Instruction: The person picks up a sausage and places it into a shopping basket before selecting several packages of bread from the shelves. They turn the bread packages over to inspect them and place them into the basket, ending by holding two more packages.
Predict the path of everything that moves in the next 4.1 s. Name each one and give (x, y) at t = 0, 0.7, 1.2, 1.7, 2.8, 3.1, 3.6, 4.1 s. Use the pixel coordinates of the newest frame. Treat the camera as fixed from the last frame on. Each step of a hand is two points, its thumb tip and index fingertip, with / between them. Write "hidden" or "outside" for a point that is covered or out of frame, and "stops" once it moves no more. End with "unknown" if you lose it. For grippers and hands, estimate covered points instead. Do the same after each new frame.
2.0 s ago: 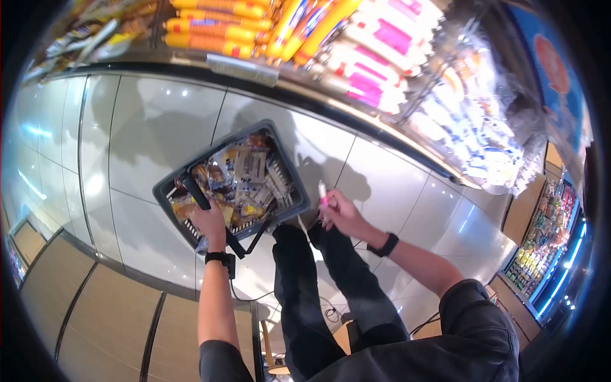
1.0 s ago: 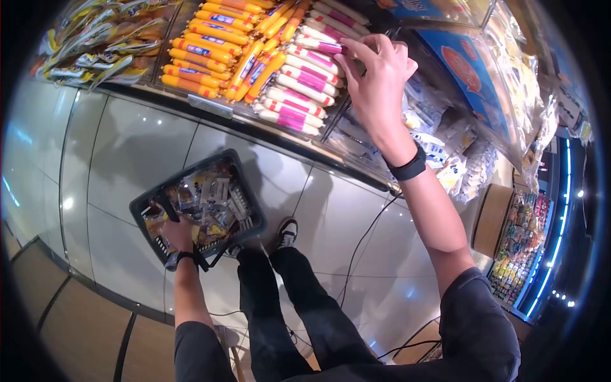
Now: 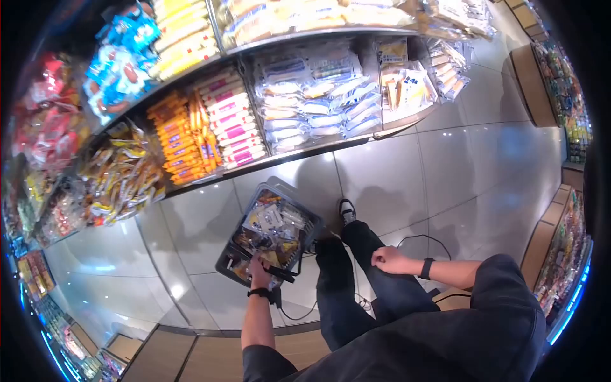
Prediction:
gray shopping basket: (269, 234) outside (358, 379) (370, 197) (336, 189) (367, 207) (334, 232) (319, 240)
left hand: (260, 253)/(258, 262) outside unknown
right hand: (379, 264)/(375, 265) (393, 280)/(385, 257) (465, 236)/(466, 219) (465, 158)/(465, 155) (457, 78)/(462, 38) unknown

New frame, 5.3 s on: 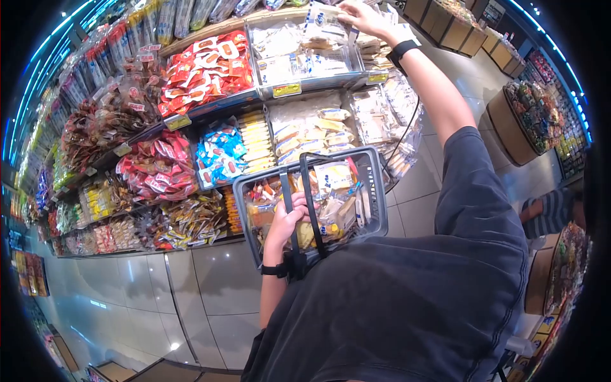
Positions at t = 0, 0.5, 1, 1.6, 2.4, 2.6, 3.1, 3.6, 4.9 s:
white and blue bread package: (324, 25) (323, 48) (319, 63) (323, 61) (329, 58) stops
white and blue bread package: hidden hidden hidden hidden hidden hidden hidden (364, 192) (349, 174)
left hand: (302, 211)/(311, 194) (303, 211)/(310, 195) (304, 211)/(310, 194) (267, 212)/(274, 209) (250, 215)/(244, 219) (251, 215)/(245, 219) (258, 222)/(240, 218) (279, 210)/(267, 197) (284, 198)/(295, 189)
right hand: (336, 18)/(336, 12) (331, 43)/(331, 35) (337, 64)/(336, 54) (330, 228)/(324, 213) (376, 212)/(377, 207) (390, 208)/(394, 197) (358, 210)/(371, 190) (370, 200)/(377, 186) (368, 157)/(367, 149)

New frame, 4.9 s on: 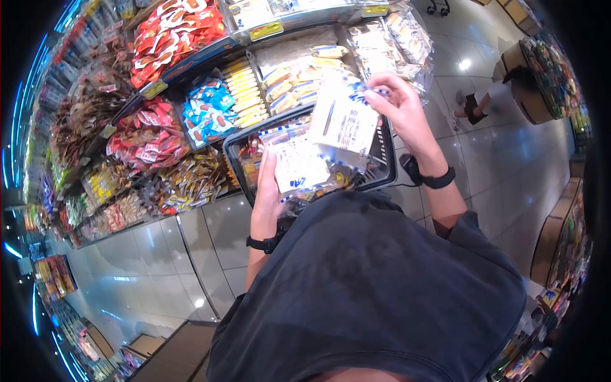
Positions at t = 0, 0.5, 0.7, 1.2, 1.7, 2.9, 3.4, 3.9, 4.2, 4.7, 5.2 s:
white and blue bread package: (344, 119) (312, 149) (310, 153) (302, 151) (344, 8) outside stops
white and blue bread package: (300, 164) hidden hidden hidden (299, 166) (252, 161) (253, 164) (249, 171) (254, 165) (260, 164) (269, 158)
round brown bun in clear wrapper: outside outside outside outside outside outside outside (290, 4) (320, 40) (303, 9) outside
left hand: (269, 152)/(283, 140) (307, 162)/(295, 144) (307, 165)/(293, 147) (297, 163)/(286, 148) (299, 167)/(288, 147) (241, 174)/(234, 161) (241, 176)/(237, 165) (240, 184)/(232, 172) (245, 178)/(237, 166) (247, 175)/(240, 163) (258, 170)/(251, 159)
right hand: (365, 100)/(363, 90) (331, 143)/(327, 114) (331, 157)/(329, 134) (331, 157)/(335, 138) (384, 14)/outside outside outside outside (318, 47)/(309, 36) (304, 3)/outside outside

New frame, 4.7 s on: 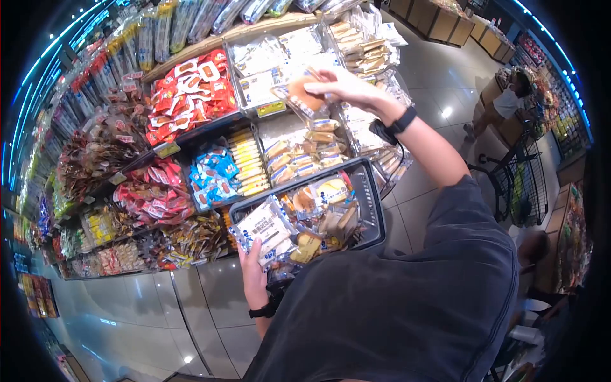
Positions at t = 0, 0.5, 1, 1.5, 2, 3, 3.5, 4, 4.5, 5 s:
white and blue bread package: (264, 230) (273, 226) (271, 218) (295, 100) (303, 41) (312, 7) (314, 219) (314, 221) (252, 237) (246, 244)
round brown bun in clear wrapper: (305, 94) (261, 61) (260, 56) stops
left hand: (254, 240)/(247, 229) (265, 236)/(257, 225) (266, 229)/(250, 216) (268, 233)/(251, 217) (263, 235)/(247, 219) (260, 233)/(246, 218) (268, 229)/(277, 223) (301, 230)/(290, 220) (253, 246)/(240, 235) (248, 250)/(236, 247)
right hand: (308, 91)/(305, 80) (258, 61)/(255, 43) (274, 173)/(274, 152) (312, 94)/(313, 80) (306, 34)/(306, 29) (322, 4)/outside (321, 205)/(312, 193) (333, 222)/(336, 195) (372, 218)/(386, 200) (371, 199)/(374, 195)

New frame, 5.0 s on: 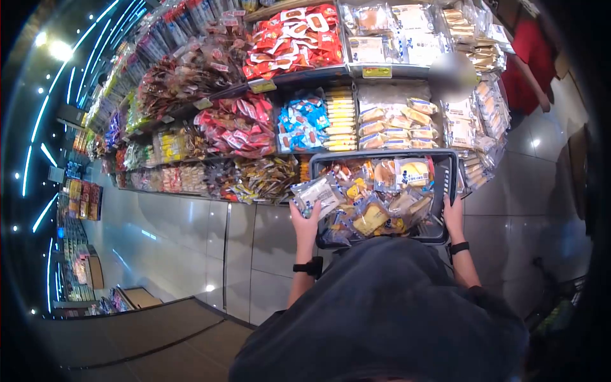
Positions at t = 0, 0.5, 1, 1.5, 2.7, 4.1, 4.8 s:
white and blue bread package: (316, 196) (321, 194) (324, 192) (323, 192) (337, 204) (434, 192) (435, 182)
white and blue bread package: hidden hidden hidden hidden (481, 96) (463, 183) (488, 156)
left hand: (317, 202)/(305, 196) (324, 203)/(314, 196) (325, 197)/(314, 189) (326, 198)/(315, 193) (340, 209)/(327, 209) (439, 192)/(430, 173) (432, 185)/(421, 170)
right hand: (446, 196)/(450, 194) (449, 186)/(448, 190) (448, 184)/(446, 193) (446, 185)/(445, 190) (482, 82)/(481, 83) (470, 171)/(468, 147) (503, 160)/(496, 152)

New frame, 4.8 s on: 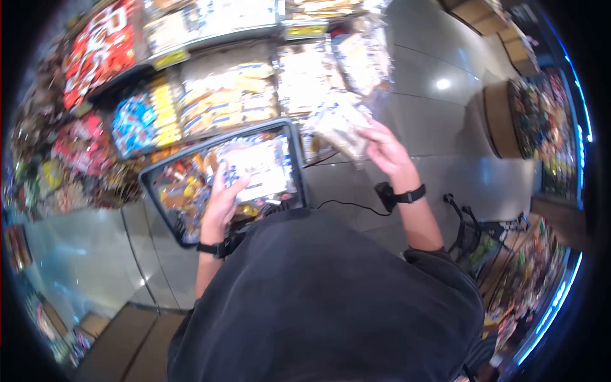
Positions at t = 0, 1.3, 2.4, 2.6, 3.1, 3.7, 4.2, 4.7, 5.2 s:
white and blue bread package: (256, 170) (252, 169) (280, 173) (320, 128) (355, 41) (352, 49) hidden hidden hidden
white and blue bread package: hidden hidden (244, 156) (231, 162) (215, 171) (219, 173) (270, 171) (353, 59) (353, 35)
white and blue bread package: (339, 124) (352, 48) hidden hidden hidden hidden hidden hidden hidden
left hand: (247, 179)/(239, 158) (226, 169)/(232, 154) (249, 163)/(247, 147) (222, 167)/(220, 151) (207, 177)/(205, 160) (213, 178)/(211, 160) (265, 185)/(237, 136) (225, 179)/(224, 158) (193, 194)/(192, 181)
right hand: (361, 129)/(354, 116) (357, 41)/(340, 30) (281, 180)/(279, 155) (327, 125)/(321, 110) (363, 33)/(354, 24) (353, 43)/(343, 32) (289, 171)/(275, 142) (373, 59)/(363, 48) (379, 36)/(365, 22)

